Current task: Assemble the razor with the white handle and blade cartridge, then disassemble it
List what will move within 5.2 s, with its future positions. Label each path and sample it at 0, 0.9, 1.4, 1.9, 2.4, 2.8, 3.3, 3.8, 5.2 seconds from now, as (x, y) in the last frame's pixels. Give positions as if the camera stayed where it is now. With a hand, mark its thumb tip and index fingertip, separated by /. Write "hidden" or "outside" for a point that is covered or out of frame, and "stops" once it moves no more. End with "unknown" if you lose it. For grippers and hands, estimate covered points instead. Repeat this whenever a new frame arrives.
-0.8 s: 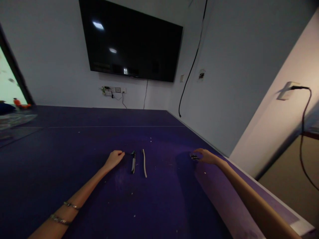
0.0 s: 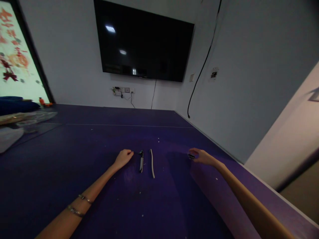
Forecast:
clear pack of blade cartridges: (191, 156) (162, 157) stops
left hand: (133, 152)/(131, 159) (134, 153)/(132, 159) (134, 153)/(133, 159) (129, 148)/(127, 152) (128, 153)/(127, 147) (127, 153)/(127, 148) (127, 153)/(127, 148) (127, 152)/(127, 148) (142, 152)/(140, 157)
right hand: (195, 160)/(188, 151) (163, 162)/(156, 152) (163, 162)/(156, 151) (170, 155)/(167, 151) (174, 157)/(171, 153) unknown

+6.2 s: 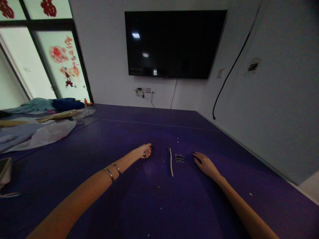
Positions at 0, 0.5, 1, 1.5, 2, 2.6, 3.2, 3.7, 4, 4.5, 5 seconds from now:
silver and black razor handle: (147, 152) (147, 152) (148, 151) (155, 144) (161, 148) (163, 147) (164, 148) (164, 148) (165, 148) stops
white toothbrush-like handle: (171, 162) (171, 162) (171, 162) (171, 162) (171, 162) (171, 162) (171, 162) (184, 141) (182, 141) stops
left hand: (151, 144)/(150, 149) (152, 144)/(151, 149) (153, 142)/(152, 148) (158, 139)/(161, 143) (166, 145)/(164, 147) (167, 145)/(165, 145) (169, 145)/(167, 145) (168, 146)/(166, 145) (169, 149)/(167, 147) stops
right hand: (195, 159)/(192, 155) (195, 159)/(192, 155) (195, 159)/(192, 155) (195, 159)/(192, 154) (195, 159)/(192, 155) (192, 153)/(191, 152) (171, 163)/(173, 165) (190, 144)/(186, 143) stops

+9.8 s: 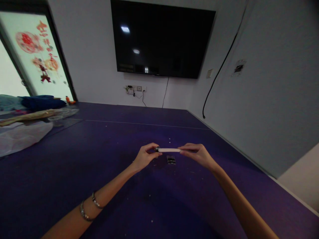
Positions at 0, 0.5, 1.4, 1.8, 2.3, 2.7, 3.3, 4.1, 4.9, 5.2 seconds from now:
white toothbrush-like handle: (174, 150) (176, 148) (176, 148) (175, 149) (174, 148) (173, 150) (183, 138) (176, 153) (169, 161) (171, 158)
left hand: (163, 154)/(160, 151) (162, 154)/(161, 152) (163, 155)/(161, 153) (163, 155)/(161, 152) (164, 156)/(161, 154) (164, 156)/(162, 155) (164, 156)/(162, 153) (153, 145)/(157, 149) (156, 148)/(158, 152) (157, 148)/(158, 153)
right hand: (182, 152)/(178, 150) (183, 151)/(179, 148) (182, 151)/(178, 148) (182, 152)/(178, 149) (182, 151)/(178, 149) (182, 152)/(177, 149) (189, 143)/(186, 140) (177, 158)/(175, 159) (172, 168)/(167, 171) (173, 167)/(167, 169)

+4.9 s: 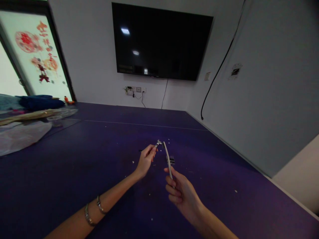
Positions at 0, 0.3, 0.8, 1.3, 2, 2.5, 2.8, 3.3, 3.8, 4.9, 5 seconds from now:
white toothbrush-like handle: (168, 160) (171, 157) (167, 162) (169, 161) (167, 164) (168, 163) (166, 166) (168, 165) (169, 161) (183, 141) (181, 141)
right hand: (171, 167)/(166, 170) (172, 166)/(167, 168) (170, 169)/(165, 172) (170, 170)/(165, 171) (169, 171)/(163, 173) (168, 171)/(163, 173) (168, 172)/(163, 176) (168, 172)/(164, 175) (168, 170)/(166, 173) (182, 149)/(177, 151) (182, 148)/(178, 150)

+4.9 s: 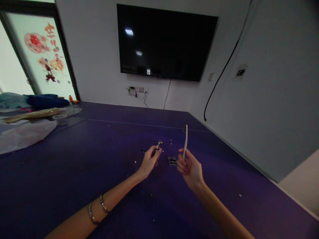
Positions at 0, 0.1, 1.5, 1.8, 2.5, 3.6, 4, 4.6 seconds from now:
silver and black razor handle: (158, 149) (157, 149) (162, 153) (164, 158) (165, 160) (164, 156) (164, 155) (161, 154)
white toothbrush-like handle: (186, 143) (184, 143) (182, 155) (182, 155) (181, 155) (180, 155) (180, 161) (181, 154)
left hand: (161, 150)/(161, 151) (161, 150)/(160, 151) (164, 153)/(167, 154) (167, 154)/(169, 158) (168, 155)/(170, 159) (163, 157)/(169, 155) (162, 158)/(169, 155) (161, 154)/(166, 154)
right hand: (185, 151)/(180, 153) (185, 150)/(180, 151) (186, 156)/(185, 163) (185, 157)/(183, 164) (184, 158)/(183, 163) (189, 160)/(180, 154) (189, 163)/(179, 158) (190, 160)/(181, 154)

